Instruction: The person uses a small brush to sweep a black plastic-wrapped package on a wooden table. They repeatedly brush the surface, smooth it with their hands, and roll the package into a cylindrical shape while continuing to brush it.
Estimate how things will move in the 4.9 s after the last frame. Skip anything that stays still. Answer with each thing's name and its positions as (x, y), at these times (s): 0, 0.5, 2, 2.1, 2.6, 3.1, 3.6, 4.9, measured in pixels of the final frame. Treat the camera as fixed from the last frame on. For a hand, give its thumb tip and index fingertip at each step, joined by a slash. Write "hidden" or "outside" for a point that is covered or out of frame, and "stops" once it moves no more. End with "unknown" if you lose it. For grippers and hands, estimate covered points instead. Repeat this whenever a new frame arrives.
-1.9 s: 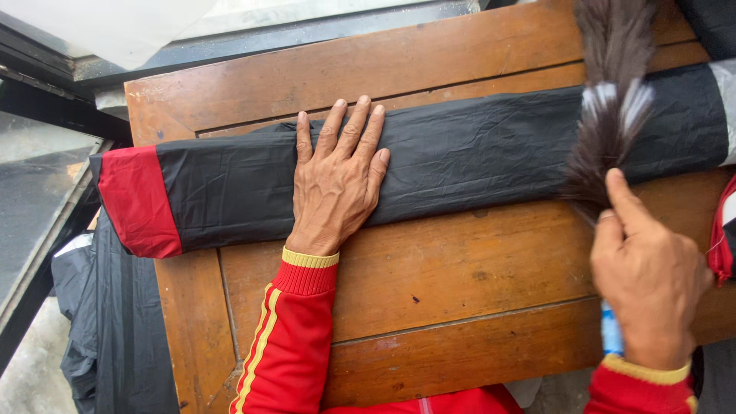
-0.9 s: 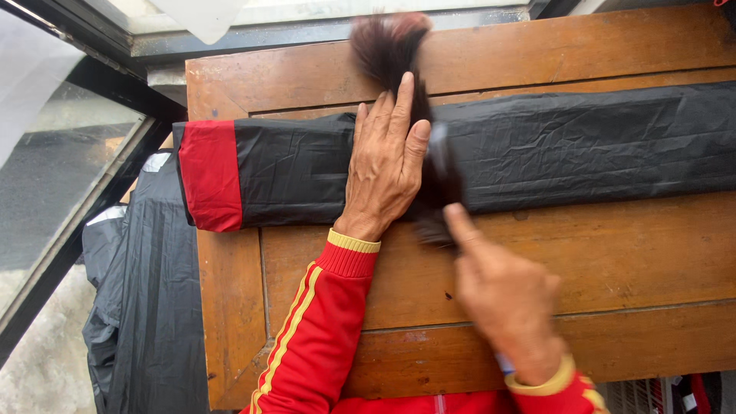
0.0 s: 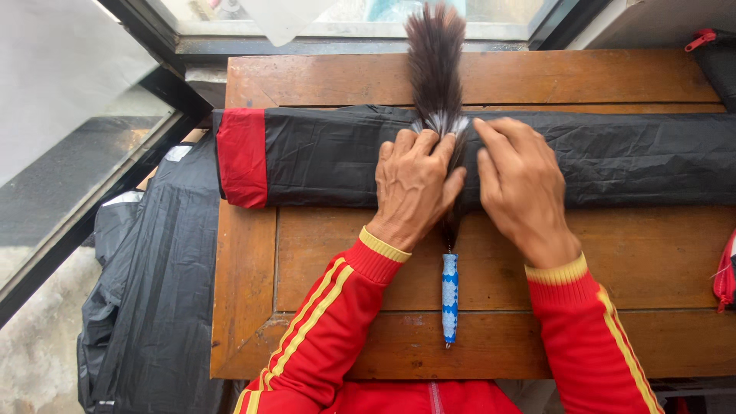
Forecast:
feather duster with blue handle: (445, 173) (443, 190) (333, 229) (300, 228) (375, 220) (423, 195) (422, 192) (414, 171)
left hand: (461, 174)/(453, 139) (448, 222)/(445, 171) (311, 249)/(313, 261) (280, 252)/(284, 256) (360, 244)/(362, 247) (421, 210)/(414, 219) (408, 147)/(376, 97) (307, 108)/(292, 77)
right hand: (481, 149)/(472, 122) (465, 138)/(461, 115) (392, 138)/(403, 125) (387, 138)/(388, 112) (381, 153)/(398, 118) (414, 152)/(405, 101) (411, 148)/(405, 108) (408, 141)/(396, 102)

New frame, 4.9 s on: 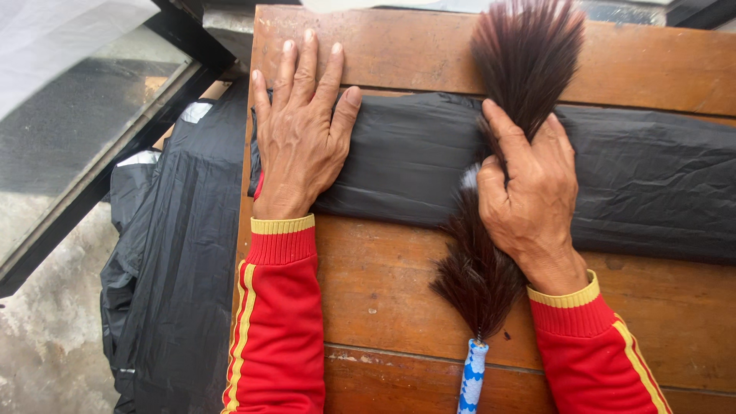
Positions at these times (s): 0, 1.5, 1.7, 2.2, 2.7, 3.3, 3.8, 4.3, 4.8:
feather duster with blue handle: (497, 207) (597, 254) (597, 261) (643, 280) (619, 305) (584, 317) (668, 319) outside outside
long folded black plastic package with red end: (581, 178) (525, 212) (514, 232) (528, 225) (532, 188) (549, 206) stops
left hand: (356, 95)/(339, 46) (470, 249)/(471, 148) (458, 253)/(459, 174) (466, 216)/(470, 210) (443, 236)/(478, 202) (474, 244)/(518, 193) (505, 259)/(487, 219) (649, 252)/(656, 176) (659, 263)/(668, 181)
right hand: (495, 161)/(489, 104) (565, 200)/(589, 143) (566, 224)/(577, 161) (629, 238)/(625, 170) (604, 211)/(610, 166) (569, 296)/(684, 210) (642, 378)/(686, 332) outside outside

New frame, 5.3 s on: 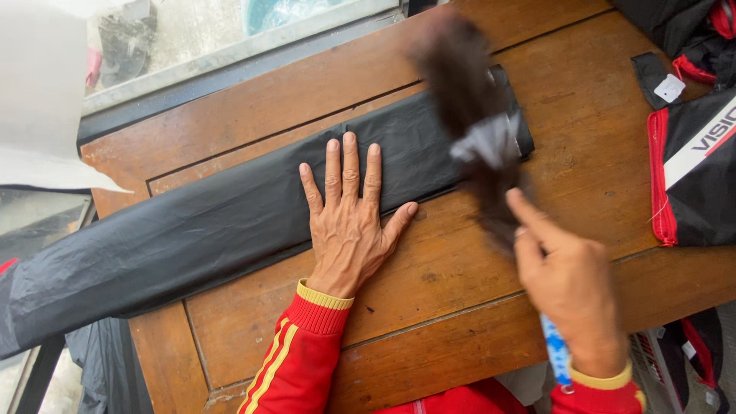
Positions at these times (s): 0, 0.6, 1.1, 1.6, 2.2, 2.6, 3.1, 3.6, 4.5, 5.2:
feather duster with blue handle: (500, 190) (477, 190) (392, 212) (515, 171) (512, 159) (320, 231) (328, 228) (295, 231) (276, 222) (265, 239)
long folded black plastic package with red end: (282, 205) (282, 205) (282, 205) (282, 205) (282, 205) (282, 205) (282, 205) (282, 205) (375, 159) (391, 160)
left hand: (416, 203)/(376, 147) (365, 242)/(344, 165) (375, 220)/(333, 149) (396, 208)/(350, 144) (320, 212)/(292, 167) (319, 216)/(281, 168) (331, 219)/(272, 165) (309, 209)/(273, 169) (300, 225)/(273, 183) (342, 284)/(249, 221)
right hand: (526, 233)/(513, 196) (506, 232)/(488, 194) (422, 266)/(410, 224) (525, 209)/(525, 171) (526, 211)/(525, 173) (344, 282)/(322, 234) (349, 276)/(327, 229) (305, 189)/(295, 155) (359, 142)/(369, 105) (306, 186)/(299, 145)

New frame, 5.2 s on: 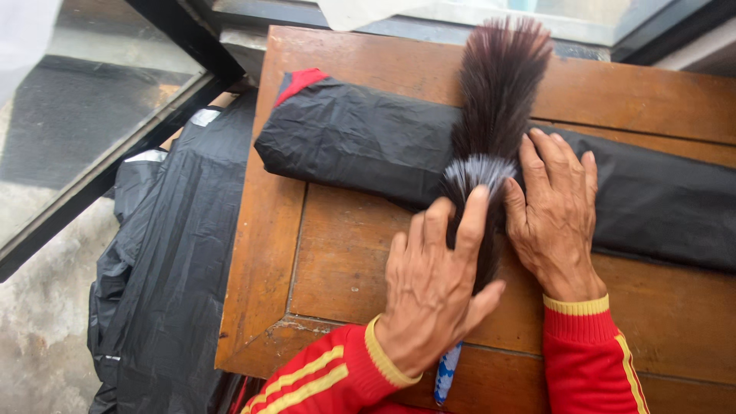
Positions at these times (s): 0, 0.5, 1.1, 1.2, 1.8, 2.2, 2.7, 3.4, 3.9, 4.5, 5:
feather duster with blue handle: (474, 213) (436, 237) (427, 261) (426, 258) (348, 215) (504, 222) (490, 213) (481, 213) (476, 212) (472, 192) (336, 170)
left hand: (497, 287)/(479, 190) (432, 267)/(430, 270) (413, 289)/(416, 294) (419, 285)/(413, 295) (339, 251)/(350, 227) (523, 262)/(497, 247) (505, 275)/(519, 194) (482, 260)/(507, 200) (476, 241)/(475, 192) (470, 219)/(463, 176) (332, 180)/(318, 155)
right hand: (508, 180)/(523, 139) (499, 175)/(516, 131) (486, 168)/(498, 142) (486, 157)/(494, 140) (490, 142)/(504, 124) (496, 154)/(528, 129) (492, 147)/(511, 123) (486, 154)/(507, 130) (513, 149)/(513, 113) (497, 138)/(507, 102) (500, 139)/(507, 105)

